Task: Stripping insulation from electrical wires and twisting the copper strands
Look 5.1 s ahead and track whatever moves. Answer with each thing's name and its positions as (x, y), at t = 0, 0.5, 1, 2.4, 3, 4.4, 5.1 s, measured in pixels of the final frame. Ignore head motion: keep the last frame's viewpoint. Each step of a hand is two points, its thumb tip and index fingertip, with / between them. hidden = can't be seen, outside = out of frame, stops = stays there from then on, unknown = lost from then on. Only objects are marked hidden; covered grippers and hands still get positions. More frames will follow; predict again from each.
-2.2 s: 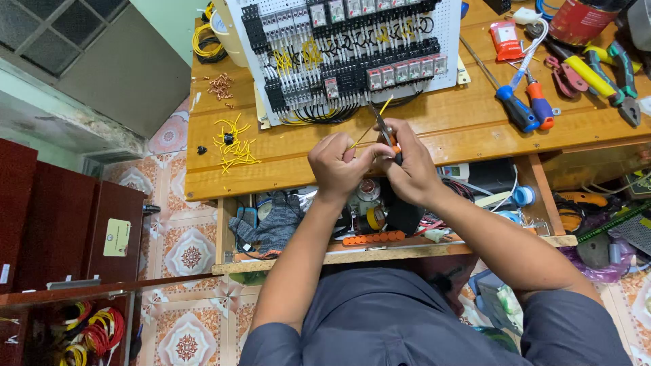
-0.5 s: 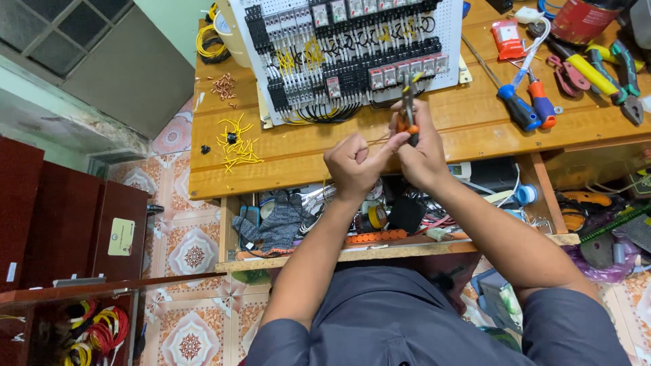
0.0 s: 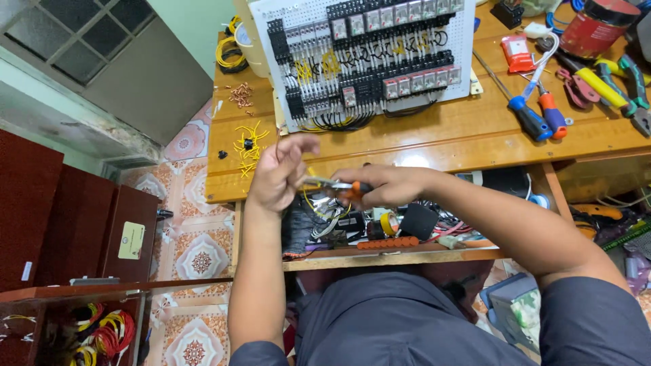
orange-handled needle-nose pliers: (352, 188) (347, 196) (429, 123) (428, 133) (421, 139) (416, 148) (423, 146)
yellow wire with stripped copper ends: (310, 205) (261, 205) (270, 192) (367, 109) (389, 113) (391, 135) (401, 133)
left hand: (302, 147)/(316, 139) (266, 144)/(257, 143) (250, 131)/(261, 129) (362, 113)/(372, 111) (383, 117)/(391, 113) (399, 128)/(402, 128) (427, 151)/(402, 139)
right hand: (364, 203)/(329, 196) (354, 208)/(331, 205) (413, 143)/(412, 120) (410, 140)/(411, 119) (407, 153)/(406, 117) (408, 156)/(407, 134) (419, 155)/(410, 132)

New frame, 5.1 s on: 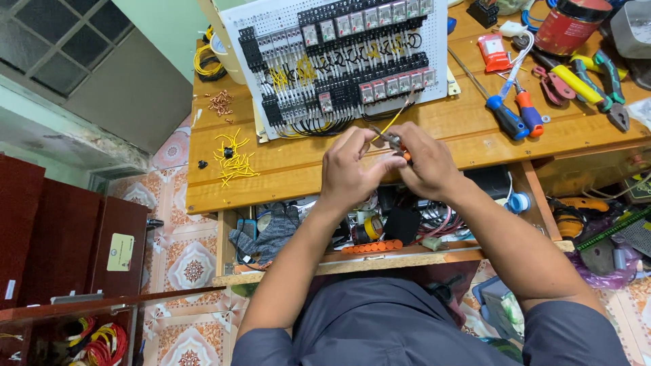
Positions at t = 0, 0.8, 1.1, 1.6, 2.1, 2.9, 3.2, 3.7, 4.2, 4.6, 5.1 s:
orange-handled needle-nose pliers: (401, 149) (391, 157) (397, 152) (405, 147) (397, 153) (401, 144) (406, 143) (422, 159) (428, 144) (434, 144) (475, 106)
yellow wire with stripped copper ends: (376, 138) (368, 144) (375, 132) (385, 131) (377, 142) (357, 123) (368, 135) (372, 156) (365, 148) (364, 149) (339, 130)
left hand: (401, 156)/(376, 145) (387, 150)/(362, 160) (373, 135)/(376, 135) (379, 137)/(382, 145) (399, 151)/(367, 169) (358, 132)/(368, 139) (368, 141)/(373, 147) (380, 163)/(382, 169) (375, 147)/(374, 146) (371, 148)/(369, 148) (338, 133)/(339, 130)
right hand: (398, 159)/(387, 136) (381, 171)/(372, 148) (392, 166)/(380, 139) (398, 159)/(387, 132) (387, 171)/(378, 146) (387, 154)/(380, 133) (391, 148)/(385, 129) (388, 155)/(388, 147) (395, 144)/(399, 135) (404, 142)/(405, 136) (447, 105)/(453, 99)

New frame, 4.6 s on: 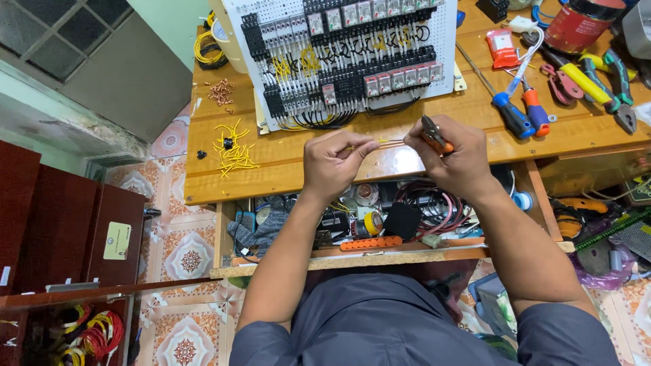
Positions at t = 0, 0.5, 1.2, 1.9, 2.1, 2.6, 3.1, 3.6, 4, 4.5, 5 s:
orange-handled needle-nose pliers: (439, 140) (483, 103) (400, 149) (407, 143) (411, 146) (408, 145) (405, 142) (408, 129) (411, 144) (402, 142) (411, 142)
yellow wire with stripped copper ends: (368, 143) (343, 123) (371, 118) (380, 134) (384, 135) (378, 146) (376, 146) (386, 143) (383, 141) (376, 145) (388, 137)
left hand: (375, 143)/(374, 143) (342, 126)/(344, 124) (368, 123)/(372, 121) (413, 151)/(391, 134) (405, 140)/(386, 139) (398, 136)/(374, 153) (394, 139)/(372, 155) (419, 137)/(395, 122) (417, 146)/(391, 147) (398, 140)/(368, 167) (393, 130)/(390, 131)
right hand: (409, 138)/(411, 132) (454, 101)/(461, 95) (380, 157)/(376, 131) (396, 152)/(388, 135) (394, 154)/(393, 145) (396, 156)/(388, 141) (395, 154)/(386, 136) (403, 143)/(404, 121) (400, 159)/(393, 141) (400, 165)/(386, 139) (411, 151)/(399, 131)

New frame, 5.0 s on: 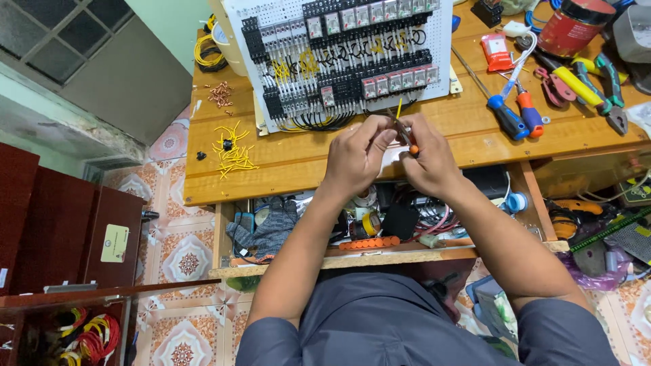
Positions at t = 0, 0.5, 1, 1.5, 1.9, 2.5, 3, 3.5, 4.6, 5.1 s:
orange-handled needle-nose pliers: (409, 142) (414, 135) (425, 129) (372, 182) (338, 188) (412, 132) (415, 128) (431, 126) stops
yellow wire with stripped copper ends: (387, 137) (345, 158) (343, 168) (316, 208) (281, 205) (260, 197) (317, 207) (330, 212) (332, 209) (347, 198)
left hand: (391, 130)/(388, 131) (421, 141)/(397, 136) (413, 140)/(384, 168) (343, 150)/(350, 139) (293, 145)/(296, 151) (245, 131)/(240, 126) (357, 143)/(364, 126) (392, 163)/(389, 127) (375, 168)/(377, 165) (372, 142)/(375, 128)
right hand: (409, 152)/(397, 132) (412, 147)/(405, 124) (409, 153)/(401, 128) (380, 197)/(359, 192) (356, 199)/(329, 201) (418, 149)/(416, 127) (409, 138)/(413, 111) (396, 150)/(396, 151) (390, 147)/(394, 147) (382, 152)/(380, 149)

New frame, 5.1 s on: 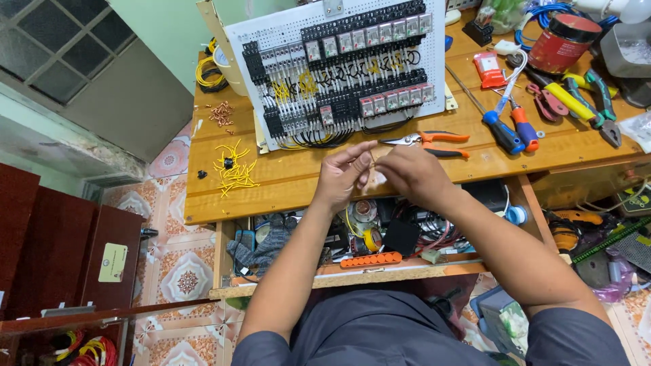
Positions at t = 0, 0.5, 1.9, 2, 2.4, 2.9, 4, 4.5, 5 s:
yellow wire with stripped copper ends: (347, 213) (341, 219) (337, 224) (337, 222) (339, 222) (337, 220) (338, 220) stops
left hand: (371, 157)/(373, 143) (384, 174)/(384, 169) (378, 179)/(379, 167) (375, 174)/(374, 158) (380, 176)/(383, 168) (377, 179)/(379, 171) (377, 170)/(381, 165) (378, 168)/(382, 167) (377, 165)/(379, 160)
right hand: (381, 167)/(378, 164) (394, 152)/(390, 150) (381, 170)/(387, 168) (383, 170)/(389, 167) (383, 172)/(388, 170) (382, 175)/(383, 172) (384, 167)/(383, 166) (384, 165)/(383, 166) (388, 155)/(384, 151)

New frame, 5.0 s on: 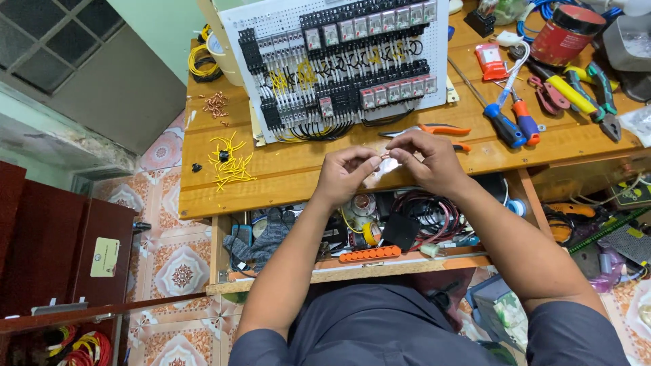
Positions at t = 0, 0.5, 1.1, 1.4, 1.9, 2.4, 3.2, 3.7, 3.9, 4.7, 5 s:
left hand: (378, 158)/(381, 153) (373, 150)/(375, 147) (378, 158)/(377, 154) (367, 147)/(368, 149) (376, 164)/(378, 162) (373, 154)/(373, 153) (383, 164)/(384, 163) (373, 152)/(373, 148) (376, 155)/(377, 153) (377, 159)/(383, 159) (365, 148)/(367, 145)
right hand: (390, 149)/(386, 144) (383, 158)/(383, 155) (385, 145)/(383, 141) (370, 160)/(370, 155) (377, 155)/(375, 155) (378, 157)/(380, 158) (383, 155)/(382, 164) (379, 157)/(375, 148) (380, 152)/(378, 149) (386, 158)/(385, 158) (393, 146)/(395, 131)

